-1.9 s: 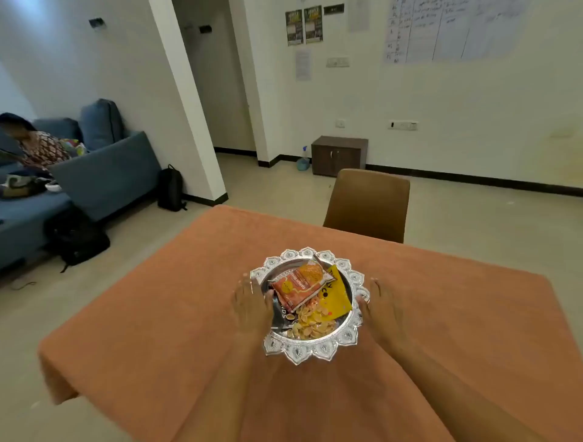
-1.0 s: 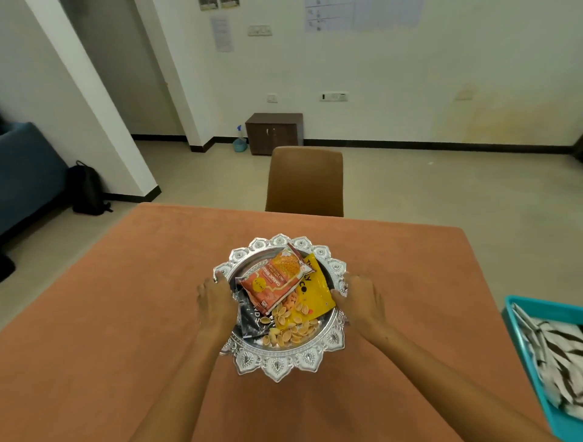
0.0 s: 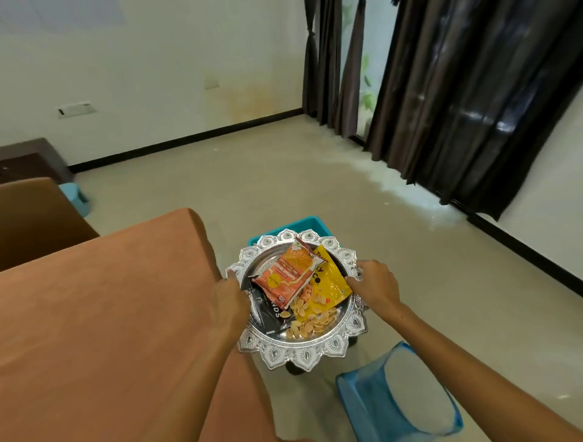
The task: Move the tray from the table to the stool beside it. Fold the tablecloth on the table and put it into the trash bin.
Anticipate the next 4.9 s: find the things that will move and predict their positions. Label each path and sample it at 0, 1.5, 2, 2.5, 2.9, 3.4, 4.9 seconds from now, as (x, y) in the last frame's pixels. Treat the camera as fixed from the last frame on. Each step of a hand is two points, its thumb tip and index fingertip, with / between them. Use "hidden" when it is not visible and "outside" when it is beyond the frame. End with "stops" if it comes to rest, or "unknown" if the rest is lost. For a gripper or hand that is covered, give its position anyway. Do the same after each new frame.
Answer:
ornate silver tray with snack packets: (297, 298) (315, 303) (320, 314) (316, 305) (322, 288) stops
orange-brown tablecloth: (100, 337) (100, 337) (100, 337) (100, 337) (100, 337) (100, 337) (41, 425)
left hand: (238, 291)/(234, 276) (281, 281)/(269, 273) (288, 292)/(275, 281) (283, 280)/(276, 270) (238, 384)/(217, 380) (219, 440)/(219, 429) (2, 409)/outside
right hand: (347, 274)/(360, 279) (343, 268)/(349, 266) (348, 276)/(352, 268) (340, 267)/(341, 257) (250, 359)/(245, 340) (244, 436)/(233, 402) (55, 365)/(69, 340)

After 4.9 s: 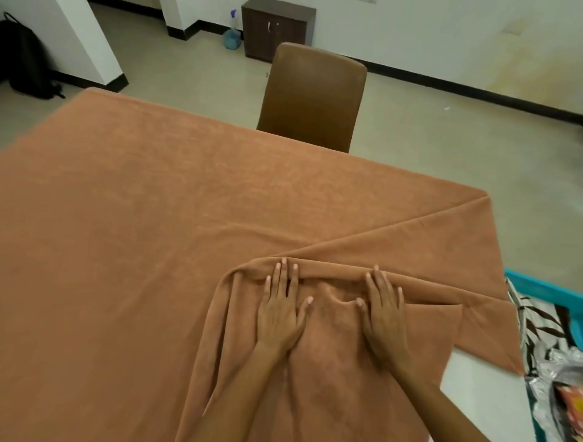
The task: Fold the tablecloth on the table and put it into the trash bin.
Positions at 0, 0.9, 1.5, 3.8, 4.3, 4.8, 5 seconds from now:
orange-brown tablecloth: (246, 273) (292, 238) (277, 250) hidden (153, 276) (149, 282) (140, 285)
left hand: (307, 296)/(291, 266) (327, 265)/(316, 241) (314, 263)/(318, 242) unknown
right hand: (361, 296)/(368, 274) (407, 227)/(406, 215) (381, 259)/(390, 237) unknown

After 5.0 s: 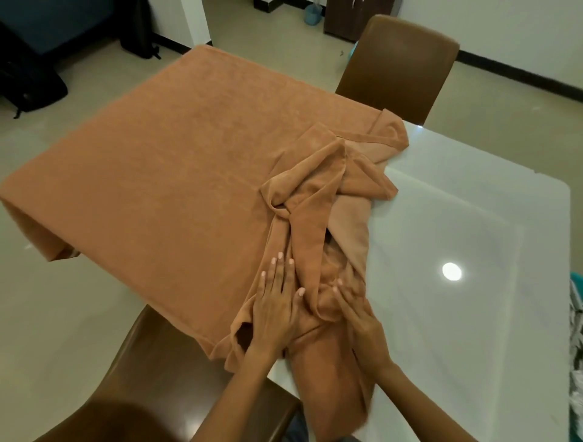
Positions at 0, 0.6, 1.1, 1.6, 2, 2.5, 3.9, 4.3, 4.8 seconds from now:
orange-brown tablecloth: (237, 200) (239, 180) (250, 180) (224, 185) (224, 185) (224, 185) (224, 185) (210, 178) (203, 170)
left hand: (299, 286)/(288, 260) (313, 164)/(301, 144) (313, 182)/(307, 166) (313, 239)/(312, 224) (261, 414)/(255, 367) outside outside (26, 192)/(54, 193) (77, 160)/(93, 159)
right hand: (343, 310)/(337, 287) (330, 153)/(335, 133) (328, 176)/(327, 166) (339, 235)/(335, 225) (301, 378)/(296, 362) outside outside/(7, 207) (36, 191)/(68, 185) (65, 178)/(88, 172)

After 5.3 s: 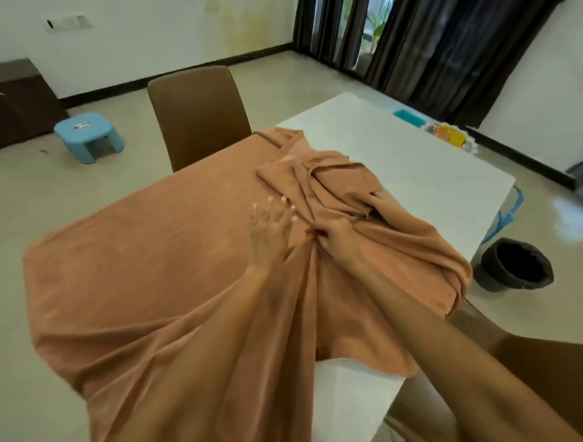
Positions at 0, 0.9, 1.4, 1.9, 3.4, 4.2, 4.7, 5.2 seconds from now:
orange-brown tablecloth: (260, 264) (275, 290) (274, 288) (267, 273) (252, 251) (216, 225) (223, 219) (233, 206)
left hand: (292, 223)/(293, 209) (243, 374)/(237, 348) outside/(244, 411) (263, 292)/(265, 276) (133, 359)/(124, 329) (89, 270)/(79, 243) (118, 247)/(116, 222) (161, 209)/(171, 203)
right hand: (320, 234)/(309, 229) (264, 416)/(259, 386) (269, 394)/(264, 389) (307, 316)/(293, 294) (168, 352)/(172, 332) (107, 264)/(123, 234) (137, 250)/(151, 233) (201, 226)/(193, 207)

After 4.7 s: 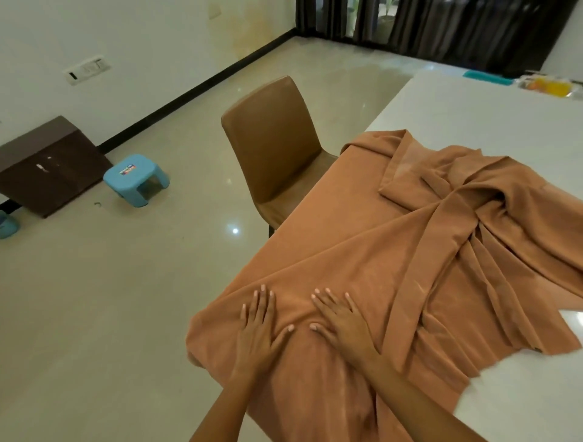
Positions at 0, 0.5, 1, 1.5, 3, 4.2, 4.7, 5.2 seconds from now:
orange-brown tablecloth: (410, 269) (414, 250) (462, 221) (468, 223) (506, 271) outside (576, 274) (548, 251)
left hand: (291, 323)/(270, 291) (324, 269)/(320, 254) (393, 237)/(383, 212) (467, 204)/(462, 179) (506, 314)/(485, 281) outside outside outside/(544, 218)
right hand: (311, 322)/(311, 296) (369, 277)/(356, 257) (464, 203)/(477, 182) (461, 204)/(483, 191) (556, 335)/(549, 330) outside outside outside

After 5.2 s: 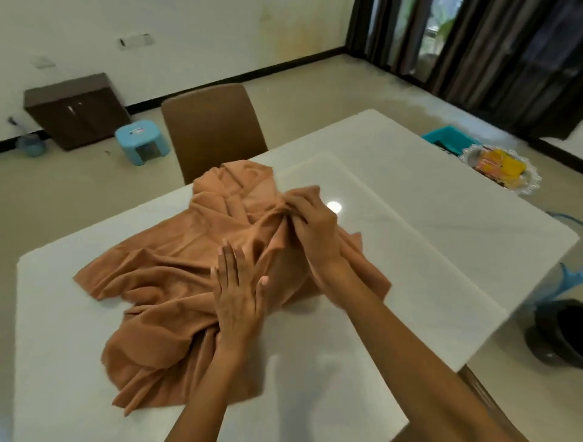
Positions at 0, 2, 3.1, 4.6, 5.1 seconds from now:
orange-brown tablecloth: (228, 273) hidden (254, 246) hidden (259, 242)

